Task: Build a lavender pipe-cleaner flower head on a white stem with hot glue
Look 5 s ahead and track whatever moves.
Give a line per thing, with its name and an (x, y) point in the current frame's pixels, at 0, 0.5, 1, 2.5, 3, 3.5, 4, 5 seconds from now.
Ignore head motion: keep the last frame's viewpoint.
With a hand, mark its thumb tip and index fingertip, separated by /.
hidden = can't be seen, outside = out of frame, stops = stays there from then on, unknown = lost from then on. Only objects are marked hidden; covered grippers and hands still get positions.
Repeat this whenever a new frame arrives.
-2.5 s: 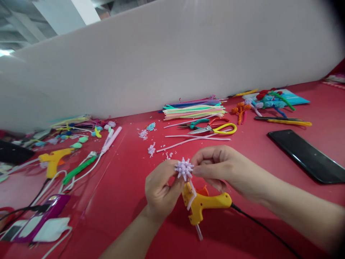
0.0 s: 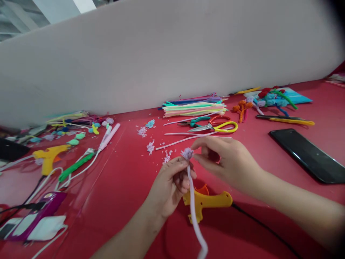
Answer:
lavender pipe-cleaner flower with stem: (188, 155) (189, 157) (190, 158) (182, 151) (174, 147) (181, 165) (179, 149) (184, 153)
yellow hot glue gun: (203, 201) (203, 201) (203, 201) (203, 201) (198, 199) (212, 169) (235, 190) (234, 187)
left hand: (188, 162)/(189, 168) (192, 163)/(193, 174) (192, 167)/(192, 173) (182, 158)/(186, 162) (180, 152)/(182, 157) (185, 168)/(184, 172) (183, 156)/(186, 161) (187, 161)/(190, 168)
right hand: (199, 156)/(194, 151) (198, 156)/(198, 160) (199, 156)/(199, 159) (203, 163)/(207, 166) (218, 201)/(203, 197) (226, 179)/(212, 164) (226, 192)/(225, 192) (224, 190)/(233, 195)

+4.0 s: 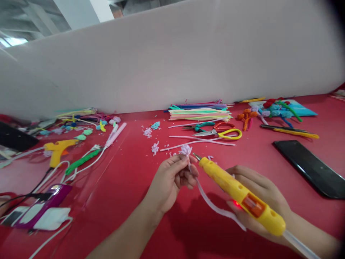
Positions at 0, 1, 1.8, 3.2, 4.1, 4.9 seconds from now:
lavender pipe-cleaner flower with stem: (187, 151) (190, 156) (191, 155) (191, 155) (198, 162) (200, 164)
yellow hot glue gun: (240, 194) (238, 191) (238, 191) (206, 208) stops
left hand: (190, 159)/(192, 164) (193, 163)/(196, 170) (193, 163)/(196, 170) (192, 162)/(195, 167) (199, 168)/(203, 174) (202, 172)/(204, 179)
right hand: (230, 196)/(229, 196) (228, 194)/(237, 200) (228, 195)/(238, 200) (217, 156)/(214, 157) (216, 157)/(207, 157) (210, 164)/(208, 168)

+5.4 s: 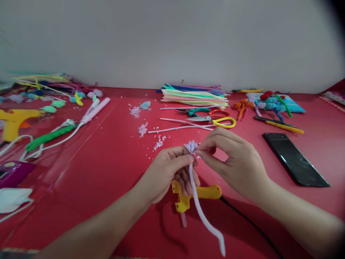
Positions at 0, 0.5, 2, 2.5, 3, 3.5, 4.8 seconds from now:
lavender pipe-cleaner flower with stem: (191, 148) (191, 148) (189, 162) (187, 161) (187, 160) (186, 155) (188, 156)
left hand: (194, 158)/(194, 165) (192, 157)/(194, 165) (183, 163)/(196, 156) (179, 163)/(188, 155) (180, 162)/(189, 158) (179, 159)/(182, 155) (180, 158)/(187, 155)
right hand: (203, 150)/(202, 156) (205, 152)/(202, 151) (210, 166)/(203, 167) (206, 166)/(199, 169) (204, 164)/(198, 168) (203, 159)/(198, 162) (201, 159)/(197, 161)

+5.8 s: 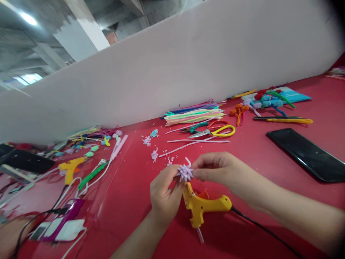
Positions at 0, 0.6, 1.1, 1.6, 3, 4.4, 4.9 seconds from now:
lavender pipe-cleaner flower with stem: (185, 173) (185, 173) (186, 173) (186, 173) (196, 146) stops
left hand: (183, 176)/(187, 173) (182, 176)/(187, 174) (182, 176)/(187, 175) (183, 176)/(187, 174) (193, 150)/(196, 149) (201, 154)/(202, 160) (202, 154)/(202, 159)
right hand: (192, 174)/(191, 177) (192, 174)/(191, 178) (191, 174)/(191, 177) (192, 174)/(191, 177) (206, 148)/(206, 152) (208, 144)/(207, 149) (209, 145)/(208, 150)

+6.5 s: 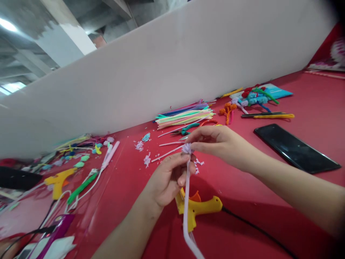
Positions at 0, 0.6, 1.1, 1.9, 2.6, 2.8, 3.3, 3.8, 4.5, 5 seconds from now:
lavender pipe-cleaner flower with stem: (187, 150) (171, 154) (156, 160) (171, 182) (155, 163) (164, 165) (166, 167) (168, 173) (167, 167) (152, 163)
yellow hot glue gun: (195, 208) (188, 211) (191, 187) (208, 172) (219, 162) (213, 163) (218, 175) (216, 172) (213, 191) (195, 198)
left hand: (190, 158)/(194, 161) (172, 163)/(176, 165) (161, 167)/(160, 171) (170, 184)/(171, 181) (160, 169)/(162, 170) (166, 170)/(169, 172) (169, 174)/(171, 177) (169, 178)/(170, 178) (169, 174)/(169, 177) (156, 170)/(158, 174)
right hand: (191, 147)/(186, 146) (202, 209)/(196, 198) (206, 190)/(198, 189) (202, 176)/(202, 177) (206, 169)/(207, 166) (205, 171)/(205, 168) (206, 184)/(209, 187) (204, 181)/(205, 183) (202, 198)/(210, 199) (205, 199)/(199, 197)

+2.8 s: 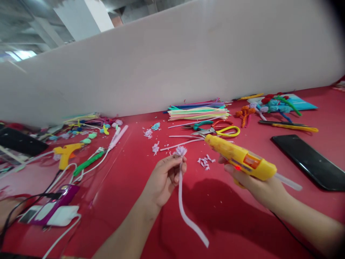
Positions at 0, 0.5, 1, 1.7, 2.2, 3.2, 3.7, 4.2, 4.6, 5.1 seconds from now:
lavender pipe-cleaner flower with stem: (181, 153) (183, 155) (187, 161) (183, 155) (169, 149) (181, 154) (184, 156) (181, 156) (192, 166) (203, 165)
yellow hot glue gun: (240, 158) (244, 170) (243, 168) (234, 185) (205, 191) (202, 196) stops
yellow-handled scissors: (219, 132) (219, 132) (219, 132) (219, 132) (219, 132) (214, 131) (226, 145) (219, 143) stops
teal-handled pliers: (198, 126) (198, 126) (198, 126) (198, 126) (198, 126) (198, 126) (198, 126) (195, 124) (216, 133) (217, 153)
red-handled scissors: (219, 124) (219, 124) (219, 124) (219, 124) (219, 124) (215, 126) (228, 139) (236, 137) stops
left hand: (182, 158)/(184, 161) (185, 162)/(188, 166) (187, 166)/(188, 166) (185, 162)/(185, 165) (172, 156)/(174, 160) (184, 160)/(182, 167) (186, 162)/(183, 168) (183, 161)/(181, 167) (190, 171)/(192, 176) (197, 170)/(204, 173)
right hand: (226, 165)/(225, 163) (228, 178)/(228, 182) (226, 175)/(224, 177) (220, 190)/(229, 193) (215, 194)/(210, 191) (216, 130)/(214, 124) (225, 138)/(222, 133) (193, 124)/(194, 120) (222, 135)/(209, 138) (218, 180)/(215, 178)

